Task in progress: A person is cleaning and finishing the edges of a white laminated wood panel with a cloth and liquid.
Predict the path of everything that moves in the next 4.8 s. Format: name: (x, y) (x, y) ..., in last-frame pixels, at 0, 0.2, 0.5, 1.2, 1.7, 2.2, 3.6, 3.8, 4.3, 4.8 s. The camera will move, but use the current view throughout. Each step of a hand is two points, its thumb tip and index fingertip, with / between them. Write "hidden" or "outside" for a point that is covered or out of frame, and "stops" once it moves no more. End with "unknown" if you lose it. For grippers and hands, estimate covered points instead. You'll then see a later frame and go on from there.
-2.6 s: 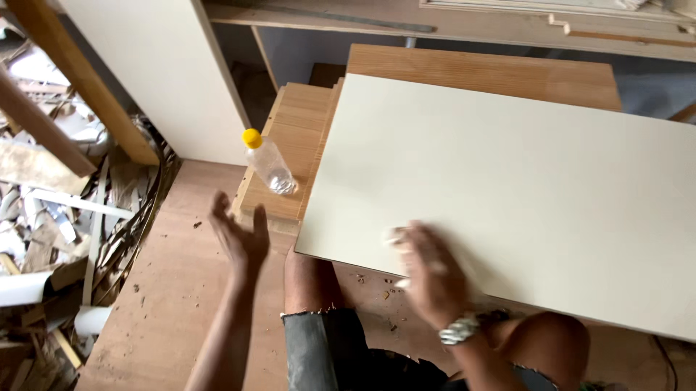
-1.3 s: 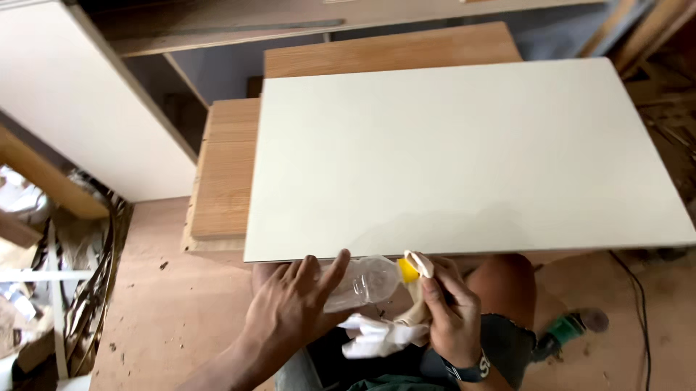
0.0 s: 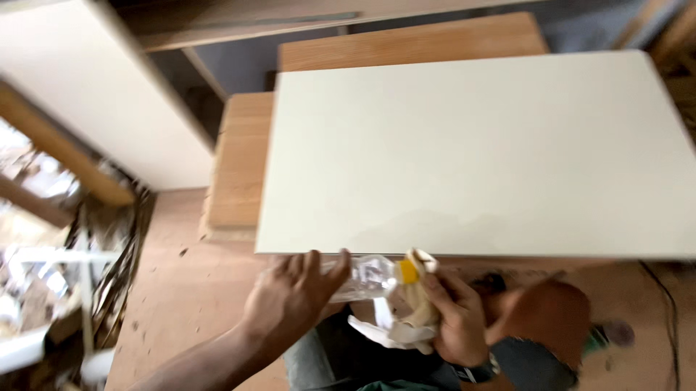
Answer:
clear plastic bottle with yellow cap: (364, 278) (346, 280) (225, 251) (231, 166) stops
white cloth rag: (405, 312) (397, 303) (432, 286) (366, 264) (313, 258) (476, 260) (465, 263) (393, 254) (384, 267) (437, 252)
left hand: (314, 275)/(342, 253) (317, 296)/(325, 255) (254, 271)/(241, 250) (258, 174)/(228, 168) (289, 190)/(265, 174) (317, 170)/(282, 149) stops
right hand: (426, 280)/(415, 260) (411, 278)/(399, 260) (452, 259)/(440, 243) (372, 261)/(371, 252) (314, 264)/(318, 250) (483, 255)/(477, 251) (486, 262)/(469, 253) (391, 258)/(385, 249) (406, 254)/(403, 247) (445, 228)/(434, 216)

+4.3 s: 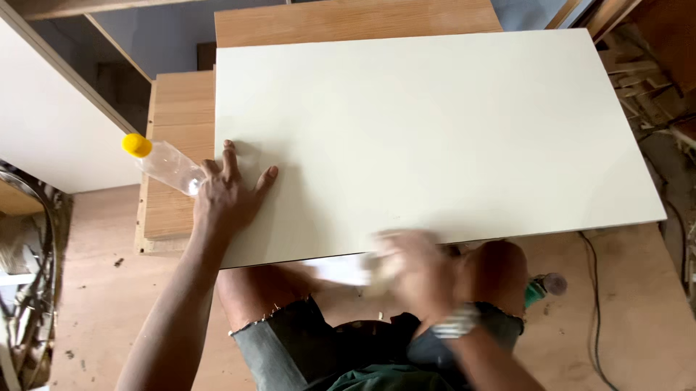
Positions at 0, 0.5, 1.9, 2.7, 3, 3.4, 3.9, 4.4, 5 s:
white cloth rag: (364, 268) (412, 241) (413, 241) (365, 255) (363, 254) (339, 267) (474, 238) (449, 231) (436, 234)
right hand: (387, 252)/(382, 244) (418, 216)/(407, 205) (408, 215)/(397, 202) (380, 256)/(372, 253) (374, 241)/(354, 250) (357, 262)/(361, 256) (502, 224)/(486, 212) (469, 222)/(460, 212) (446, 219)/(434, 210)

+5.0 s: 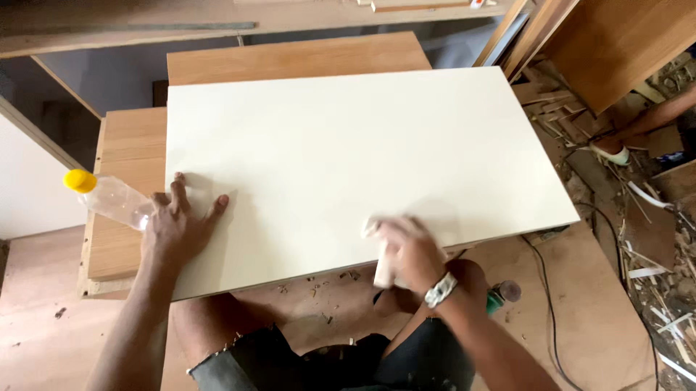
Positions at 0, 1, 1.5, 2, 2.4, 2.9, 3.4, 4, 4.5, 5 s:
white cloth rag: (382, 250) (452, 236) (432, 245) (349, 271) (468, 243) (424, 255) (446, 265) (435, 266) (313, 267) (451, 264)
right hand: (390, 235)/(379, 227) (474, 238)/(458, 221) (442, 235)/(436, 224) (372, 264)/(362, 253) (487, 245)/(477, 229) (436, 260)/(425, 243) (471, 250)/(464, 240) (461, 257)/(457, 242) (333, 276)/(321, 262) (484, 247)/(475, 231)

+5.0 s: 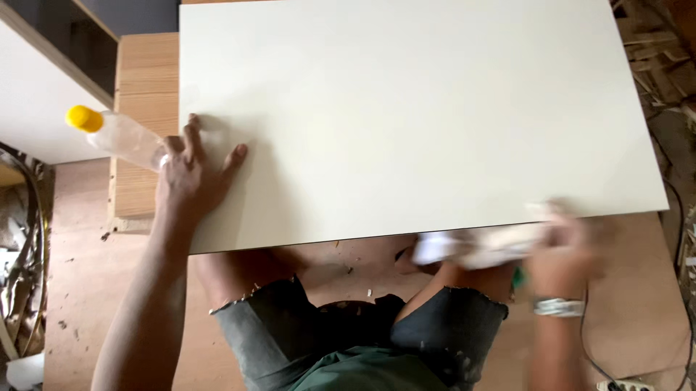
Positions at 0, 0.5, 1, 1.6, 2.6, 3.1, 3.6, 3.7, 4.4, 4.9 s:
clear plastic bottle with yellow cap: (122, 137) (122, 137) (122, 137) (122, 137) (122, 137) (122, 132) (376, 312) (440, 328) (468, 302) (470, 277)
white cloth rag: (500, 241) (321, 226) (321, 235) (635, 217) (547, 259) (516, 273) (507, 294) (508, 300) (519, 323) (492, 310)
white laminated wood panel: (413, 114) (413, 114) (413, 114) (426, 127) (424, 114) (424, 109) stops
left hand: (243, 146)/(195, 120) (244, 146)/(200, 119) (248, 147)/(208, 119) (247, 139)/(216, 126) (142, 168)/(93, 150) (184, 155)/(141, 139) (339, 280)/(343, 269) (441, 371)/(408, 311) (445, 325)/(434, 267) (415, 294)/(436, 246)
right hand: (546, 228)/(538, 208) (315, 236)/(312, 221) (319, 260)/(313, 249) (662, 213)/(658, 196) unknown

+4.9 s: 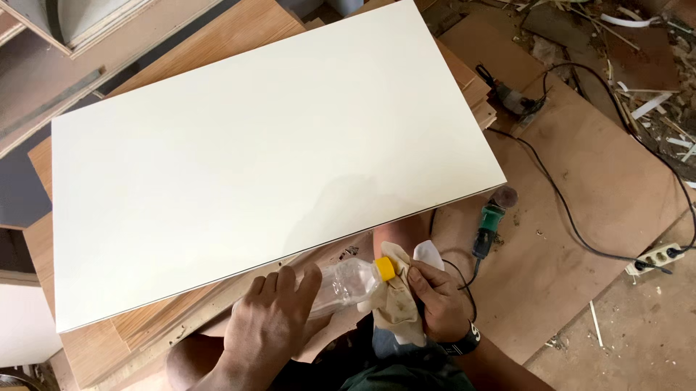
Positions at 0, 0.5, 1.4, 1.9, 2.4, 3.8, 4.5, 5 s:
clear plastic bottle with yellow cap: (339, 286) (336, 283) (294, 199) (197, 160) (198, 154) stops
white cloth rag: (403, 291) (397, 291) (484, 238) (444, 229) (436, 228) (445, 203) (445, 204) (447, 211)
left hand: (328, 318)/(309, 273) (322, 313)/(303, 272) (328, 235)/(288, 195) (255, 174)/(202, 160) (284, 213)/(208, 214) (349, 236)/(342, 180) (349, 237)/(341, 183) (343, 231)/(343, 181)
right hand: (413, 271)/(393, 257) (404, 268)/(386, 267) (500, 226)/(493, 229) (448, 210)/(447, 203) (439, 220)/(439, 213) (441, 178)/(434, 170) (438, 189)/(431, 177) (439, 183)/(434, 174)

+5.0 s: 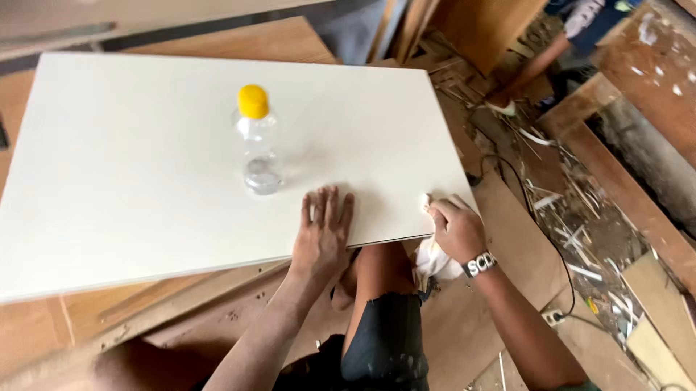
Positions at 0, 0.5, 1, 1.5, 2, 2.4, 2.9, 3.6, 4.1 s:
white cloth rag: (434, 245) (439, 251) (421, 246) (413, 241) (430, 251) (435, 249) (436, 250) (489, 273) (417, 243)
left hand: (340, 249)/(352, 202) (341, 253)/(349, 202) (337, 251)/(351, 201) (337, 246)/(353, 199) (332, 244)/(348, 199) (347, 246)/(344, 195) (341, 236)/(340, 180) (393, 161)/(376, 134) (398, 165)/(383, 135)
right hand: (432, 221)/(427, 213) (438, 235)/(430, 227) (429, 244)/(423, 238) (421, 237)/(418, 233) (444, 231)/(441, 228) (450, 223)/(448, 220) (442, 211)/(442, 211) (435, 219)/(433, 210) (434, 218)/(430, 218)

